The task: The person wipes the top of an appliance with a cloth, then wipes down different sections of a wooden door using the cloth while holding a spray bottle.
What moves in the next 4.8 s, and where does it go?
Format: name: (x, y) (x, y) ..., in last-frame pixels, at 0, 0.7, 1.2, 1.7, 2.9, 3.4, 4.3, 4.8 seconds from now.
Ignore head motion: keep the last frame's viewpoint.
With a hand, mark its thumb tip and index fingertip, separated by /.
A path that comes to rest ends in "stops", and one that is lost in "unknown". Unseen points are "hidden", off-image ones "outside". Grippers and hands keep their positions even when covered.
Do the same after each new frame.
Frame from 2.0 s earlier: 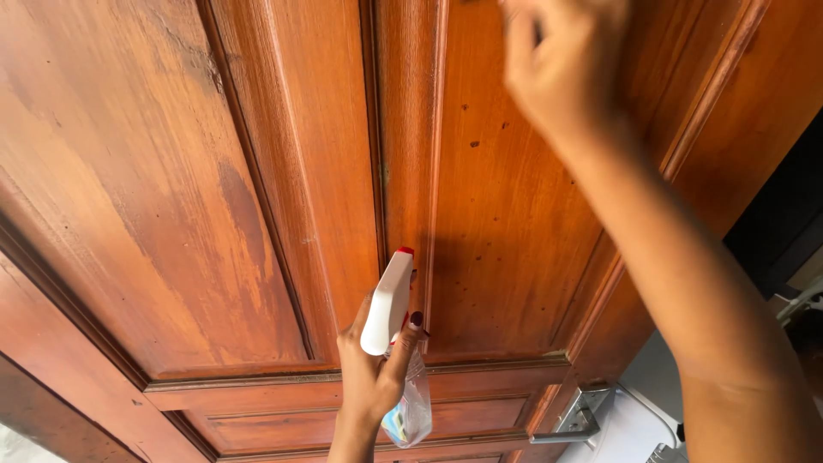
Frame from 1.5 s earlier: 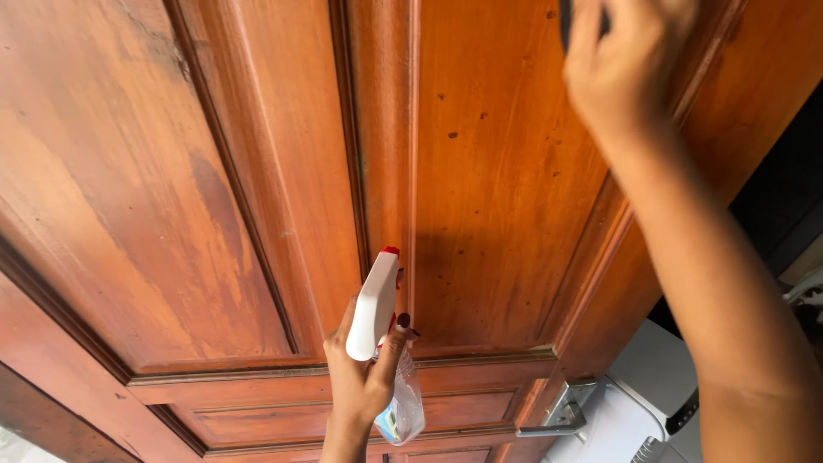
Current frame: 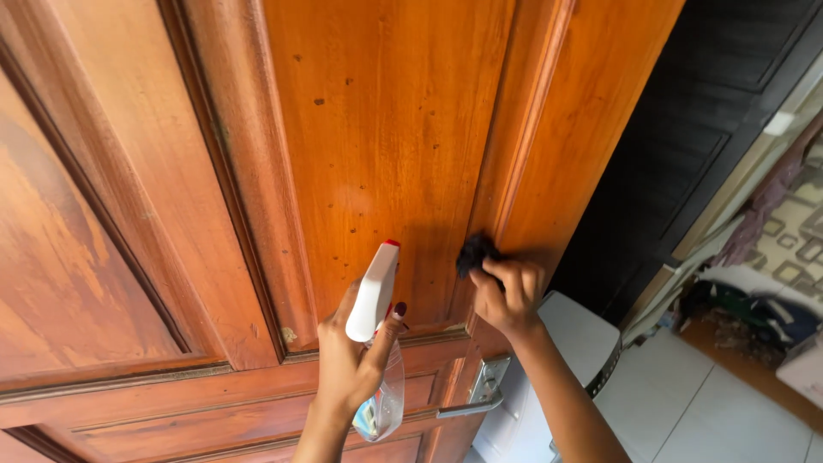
clear spray bottle with white and red head: (379, 347) (409, 357) (372, 377) (287, 428) (245, 437) (113, 409) (37, 378) (46, 365)
black cloth: (477, 255) (504, 299) (474, 265) (354, 317) (299, 395) (232, 255) (148, 293) (127, 222)
left hand: (399, 309)/(388, 283) (428, 325)/(416, 308) (391, 350)/(377, 316) (300, 399)/(281, 359) (259, 406)/(240, 371) (136, 378)/(126, 337) (58, 332)/(65, 306) (60, 317)/(72, 288)
right hand: (481, 246)/(487, 248) (510, 294)/(514, 297) (495, 273)/(491, 280) (379, 330)/(366, 332) (312, 412)/(305, 411) (235, 278)/(227, 279) (152, 288)/(144, 294) (145, 233)/(139, 235)

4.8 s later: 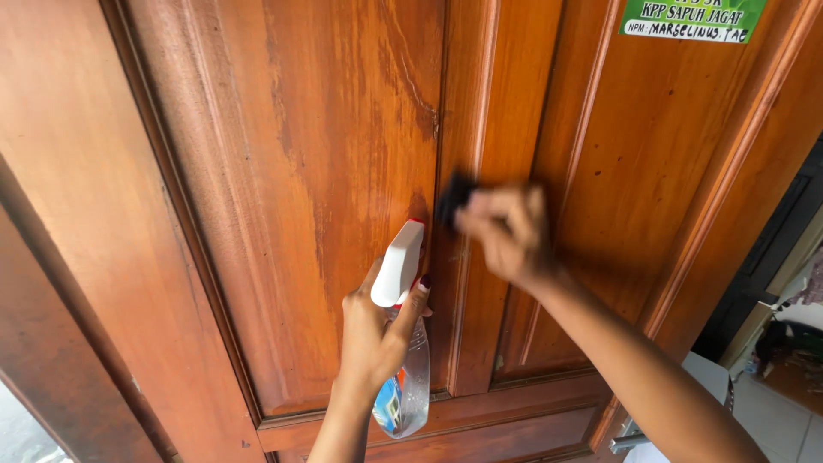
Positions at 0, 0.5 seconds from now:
clear spray bottle with white and red head: (403, 332) (400, 279)
black cloth: (455, 199) (445, 186)
left hand: (422, 282)/(414, 260) (424, 218)/(423, 210)
right hand: (472, 209)/(466, 211) (481, 184)/(471, 186)

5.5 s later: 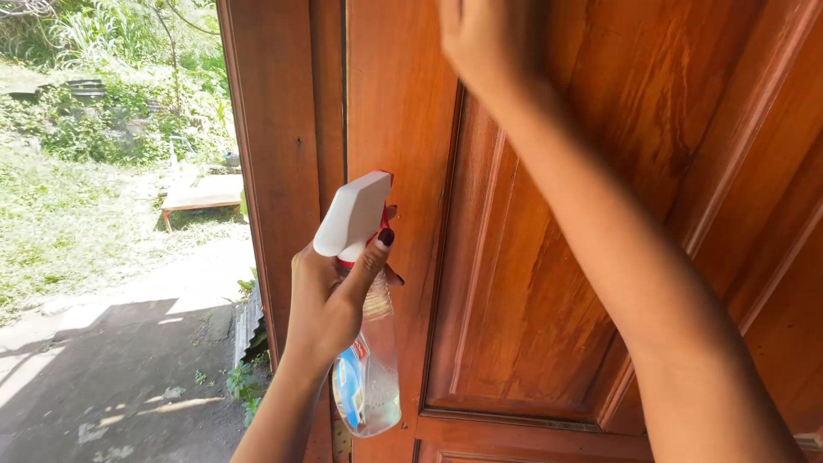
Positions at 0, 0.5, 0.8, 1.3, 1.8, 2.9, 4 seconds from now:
clear spray bottle with white and red head: (365, 306) (313, 315) (309, 306) (322, 309) (361, 303) (264, 341) (326, 331)
black cloth: hidden hidden (366, 232) (389, 268) (412, 322) (346, 363) (377, 361)
left hand: (386, 239)/(384, 220) (334, 246)/(338, 233) (328, 241)/(333, 227) (349, 247)/(351, 233) (383, 237)/(384, 233) (282, 297)/(283, 273) (341, 284)/(338, 252)

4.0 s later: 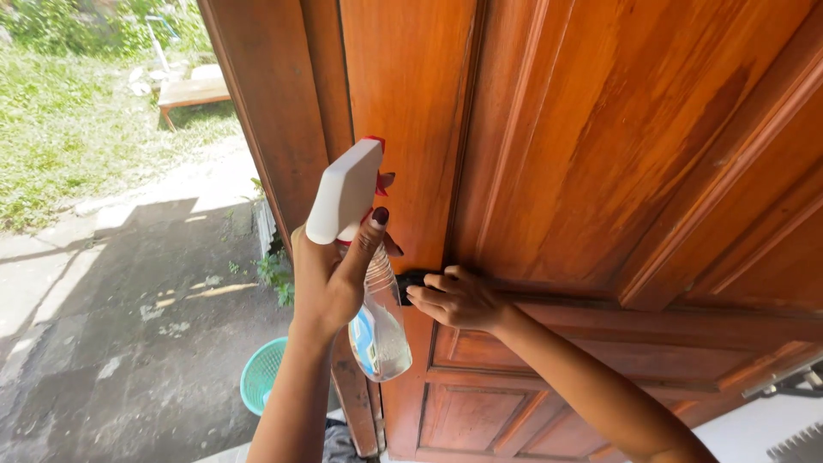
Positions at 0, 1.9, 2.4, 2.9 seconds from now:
clear spray bottle with white and red head: (365, 268) (427, 265) (432, 266) (427, 272)
black cloth: (411, 286) hidden (535, 109) (494, 246)
left hand: (379, 215)/(371, 175) (446, 205)/(439, 177) (458, 211)/(449, 184) (450, 224)/(445, 196)
right hand: (410, 288)/(408, 285) outside (536, 124)/(550, 135) (494, 262)/(490, 256)

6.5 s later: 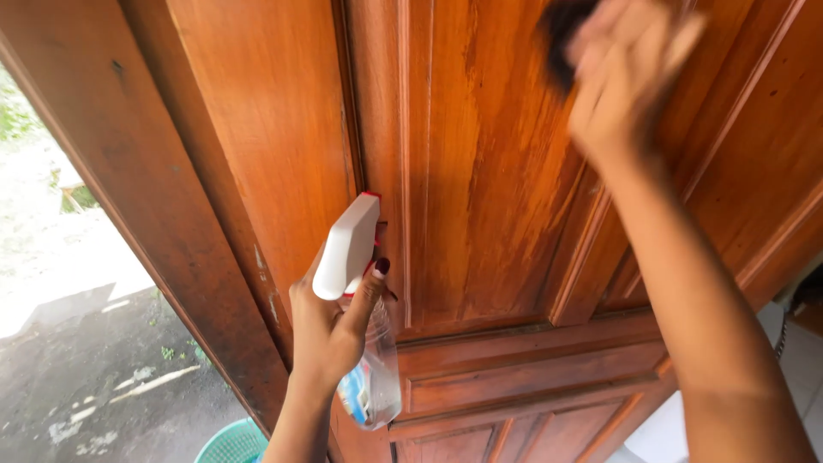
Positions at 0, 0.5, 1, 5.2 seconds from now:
clear spray bottle with white and red head: (363, 316) (378, 321) (378, 322) (602, 195)
black cloth: (566, 39) (492, 250) (485, 291) (592, 133)
left hand: (382, 265)/(377, 242) (399, 269)/(393, 243) (398, 277)/(389, 244) (630, 134)/(606, 115)
right hand: (568, 76)/(566, 63) (505, 250)/(515, 253) (490, 292)/(489, 292) (611, 143)/(610, 130)

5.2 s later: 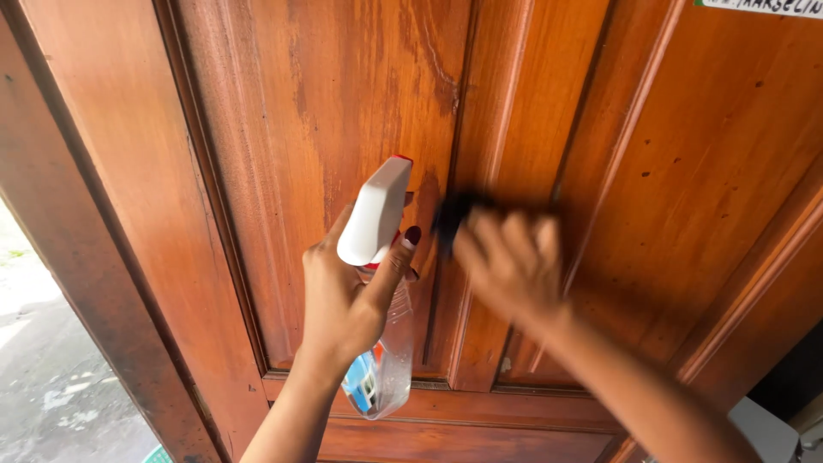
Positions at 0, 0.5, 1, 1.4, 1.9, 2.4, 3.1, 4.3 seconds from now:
clear spray bottle with white and red head: (381, 293) (407, 290) (435, 287) (422, 319) (360, 367) (311, 396) (187, 453) outside
black cloth: (454, 219) (451, 211) (532, 11) (499, 223) (428, 353) (384, 345) (354, 387) (41, 330)
left hand: (409, 235)/(400, 212) (432, 235)/(428, 223) (458, 234)/(453, 213) (444, 276)/(436, 249) (378, 324)/(370, 314) (331, 366)/(317, 340) (204, 424)/(192, 395) outside/(44, 439)
right hand: (476, 230)/(470, 218) (475, 199)/(466, 187) (555, 68)/(563, 28) (510, 225)/(511, 215) (429, 357)/(424, 358) (385, 356)/(377, 346) (346, 405)/(343, 404) (49, 344)/(36, 334)

